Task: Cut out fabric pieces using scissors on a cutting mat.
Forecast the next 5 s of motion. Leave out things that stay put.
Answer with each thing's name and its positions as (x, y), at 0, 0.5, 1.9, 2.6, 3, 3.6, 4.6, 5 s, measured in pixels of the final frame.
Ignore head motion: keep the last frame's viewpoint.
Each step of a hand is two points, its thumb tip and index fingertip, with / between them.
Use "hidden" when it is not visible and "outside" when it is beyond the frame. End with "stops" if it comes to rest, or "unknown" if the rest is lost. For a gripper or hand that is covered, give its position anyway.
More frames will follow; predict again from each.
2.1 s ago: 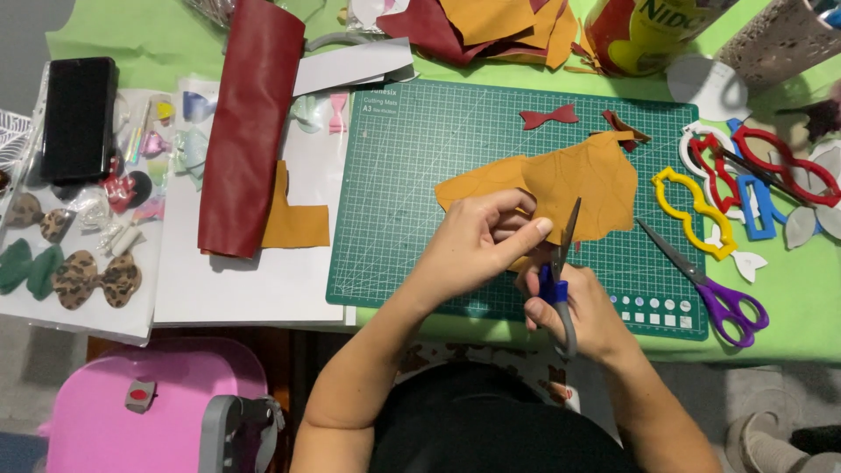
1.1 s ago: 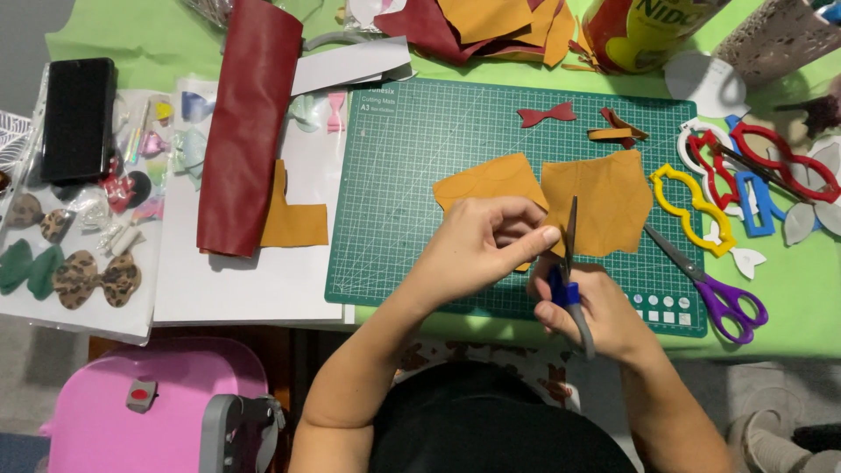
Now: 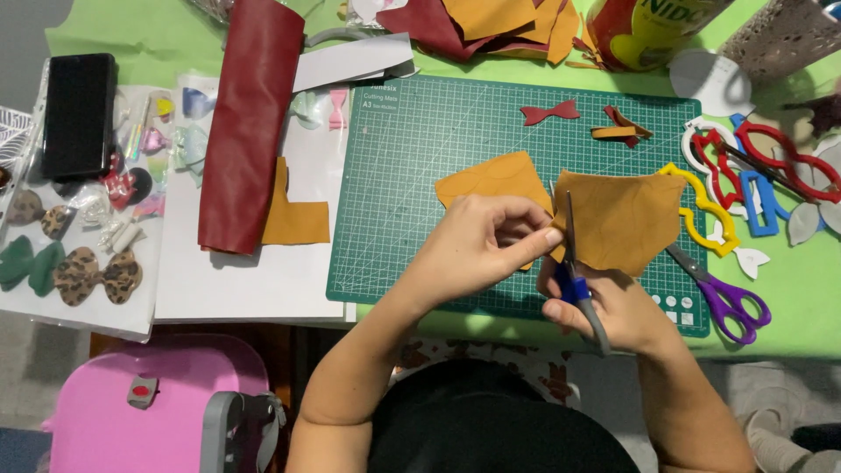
mustard faux leather piece: (618, 219) (621, 230) (596, 213) (598, 201) (611, 216) (622, 205) (629, 202) (629, 208)
left hand: (552, 235)/(554, 242) (555, 231)/(559, 238) (553, 230)/(554, 232) (548, 221)/(554, 217) (549, 208)/(549, 213) (558, 200)/(558, 196) (554, 212)/(557, 205) (570, 207)/(573, 206)
right hand: (529, 308)/(553, 304) (541, 308)/(556, 302) (516, 301)/(527, 296) (515, 286)/(535, 298) (517, 287)/(533, 299) (513, 291)/(526, 301) (523, 292)/(530, 297) (525, 292)/(531, 286)

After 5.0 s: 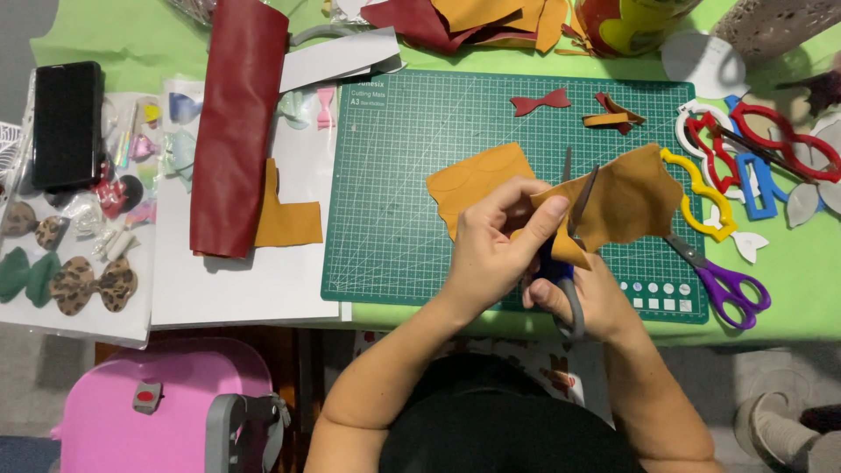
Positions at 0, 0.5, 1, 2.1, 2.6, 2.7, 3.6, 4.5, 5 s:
blue and grey scissors: (565, 258) (571, 259) (577, 258) (562, 255) (594, 235) (602, 213) (572, 259) stops
mustard faux leather piece: (620, 201) (621, 209) (617, 210) (597, 217) (578, 192) stops
mustard and red bow cutout: hidden hidden hidden hidden (502, 217) (525, 220) (523, 195) (528, 203) (524, 203)
left hand: (561, 202)/(564, 201) (560, 210)/(567, 208) (566, 213)/(572, 216) (549, 220)/(552, 224) (523, 228)/(516, 224) (534, 232)/(527, 224) (544, 207)/(539, 196) (547, 215)/(543, 201) (546, 216)/(544, 202)
right hand: (521, 288)/(527, 282) (534, 291)/(543, 300) (537, 294)/(543, 296) (527, 284)/(548, 295) (554, 257)/(553, 258) (555, 233)/(558, 219) (535, 295)/(538, 263) (527, 291)/(539, 278) (529, 284)/(545, 286)

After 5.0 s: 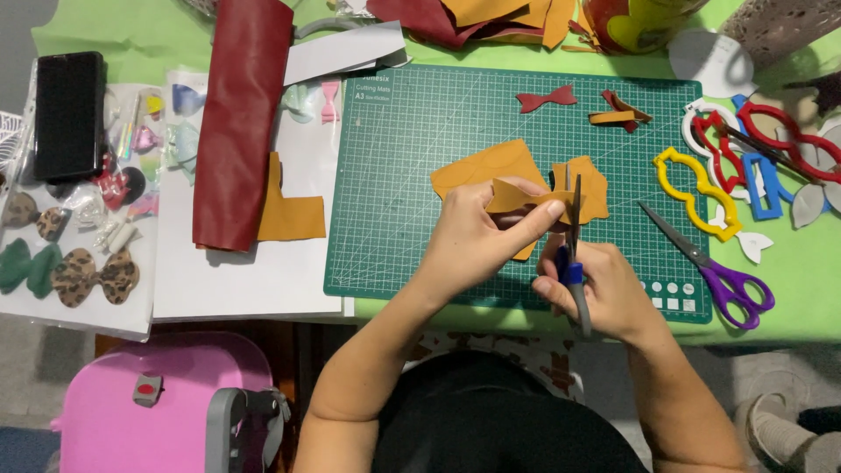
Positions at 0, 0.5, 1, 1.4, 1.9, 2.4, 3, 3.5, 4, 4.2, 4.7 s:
blue and grey scissors: (572, 256) (573, 256) (572, 256) (563, 258) (562, 258) (557, 258) (556, 256) (622, 267) (634, 273) (644, 271) (669, 236)
mustard faux leather piece: (583, 188) (583, 188) (583, 188) (583, 188) (583, 188) (583, 188) (583, 188) (583, 188) (583, 188) (583, 188) (598, 207)
mustard and red bow cutout: (528, 200) (527, 198) (537, 205) (549, 222) (548, 226) (546, 227) (545, 231) (541, 111) stops
left hand: (551, 212)/(549, 198) (552, 215)/(550, 199) (566, 205)/(565, 203) (567, 216)/(571, 212) (565, 218)/(565, 219) (563, 218)/(563, 221) (559, 222)/(561, 226) (542, 114)/(553, 105) (526, 157)/(512, 154) (555, 219)/(518, 202) (580, 203)/(567, 198)
right hand: (532, 281)/(548, 283) (533, 281)/(549, 285) (529, 288)/(545, 292) (521, 285)/(530, 294) (519, 289)/(531, 297) (516, 278)/(531, 295) (517, 276)/(529, 293) (583, 275)/(584, 290) (586, 281)/(594, 295) (586, 277)/(603, 287) (604, 239)/(624, 234)

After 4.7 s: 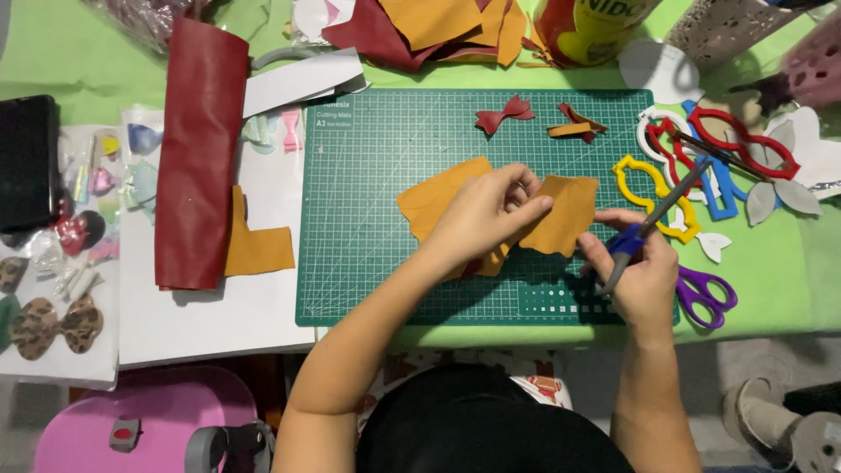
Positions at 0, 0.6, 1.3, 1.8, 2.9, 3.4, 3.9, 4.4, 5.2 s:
blue and grey scissors: (636, 234) (596, 230) (533, 275) (533, 272) (539, 278) stops
mustard faux leather piece: (559, 214) (492, 231) (486, 215) (486, 216) (490, 226) (492, 238) (495, 239) (502, 244) (506, 241)
left hand: (548, 208)/(535, 204) (516, 241)/(512, 231) (513, 231)/(501, 243) (520, 238)/(504, 255) (510, 242)/(489, 262) (520, 243)/(498, 267) (516, 243)/(490, 269) (517, 245)/(511, 263) (518, 224)/(516, 232)
right hand: (576, 241)/(594, 234) (536, 239)/(559, 235) (495, 308)/(506, 283) (495, 305)/(506, 285) (499, 311)/(516, 308) (499, 313)/(513, 298) (499, 308)/(524, 309) stops

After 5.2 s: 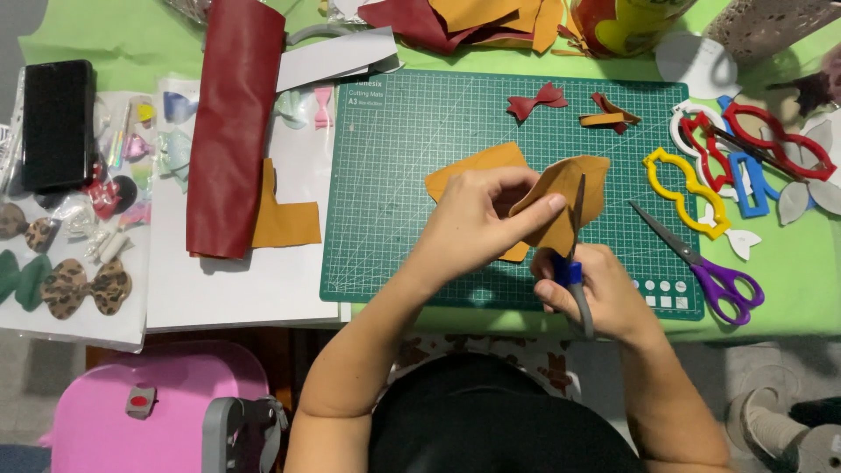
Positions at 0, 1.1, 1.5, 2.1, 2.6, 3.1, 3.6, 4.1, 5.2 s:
mustard faux leather piece: (564, 201) (552, 219) (552, 224) (553, 235) (547, 233) (554, 246) (553, 244) (547, 249) (544, 263)
left hand: (557, 200)/(553, 209) (551, 219)/(542, 232) (558, 205)/(556, 205) (556, 210)/(555, 214) (560, 204)/(558, 204) (564, 207)/(564, 209) (563, 209)/(558, 214) (555, 212)/(556, 217) (561, 224)/(561, 234)
right hand: (528, 286)/(545, 293) (527, 283)/(551, 299) (530, 285)/(545, 294) (526, 293)/(540, 292) (523, 286)/(538, 295) (528, 281)/(546, 284) (521, 283)/(542, 288) (538, 290)/(557, 297) (545, 292)/(561, 285)

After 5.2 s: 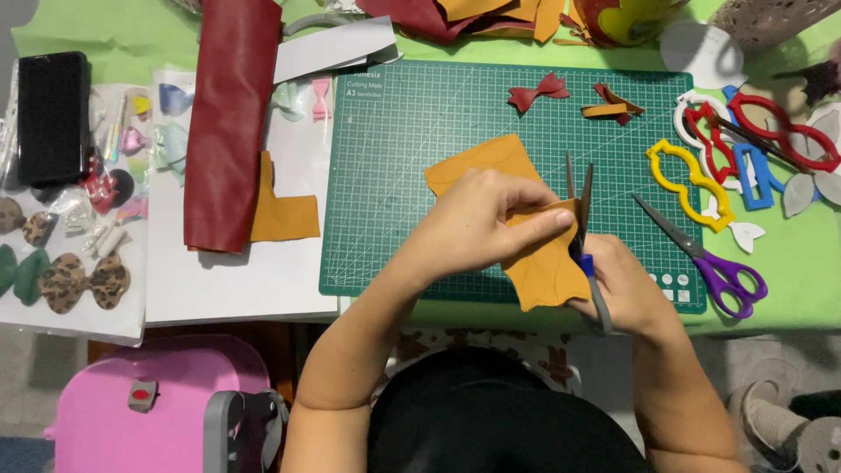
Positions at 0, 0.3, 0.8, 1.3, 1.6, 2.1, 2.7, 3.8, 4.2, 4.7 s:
blue and grey scissors: (581, 247) (580, 249) (593, 218) (614, 193) (618, 193) (568, 260) (568, 253) (568, 255) (563, 249) (560, 244)
mustard faux leather piece: (545, 256) (541, 257) (519, 257) (531, 183) (535, 186) (530, 172) (533, 177) (532, 177) (530, 199) (527, 197)
left hand: (563, 216)/(563, 226) (562, 218)/(559, 229) (548, 256)/(531, 223) (550, 235)/(543, 202) (550, 204)/(537, 217) (547, 196)/(541, 210) (550, 198)/(545, 206) (554, 195)/(547, 201) (557, 202)/(546, 228) (555, 199)/(540, 218)
right hand: (546, 285)/(562, 278) (553, 282)/(565, 280) (551, 244)/(555, 225) (566, 208)/(569, 206) (567, 205)/(573, 206) (537, 300)/(543, 277) (532, 289)/(542, 269) (528, 287)/(544, 286) (516, 282)/(528, 278) (516, 272)/(525, 279)

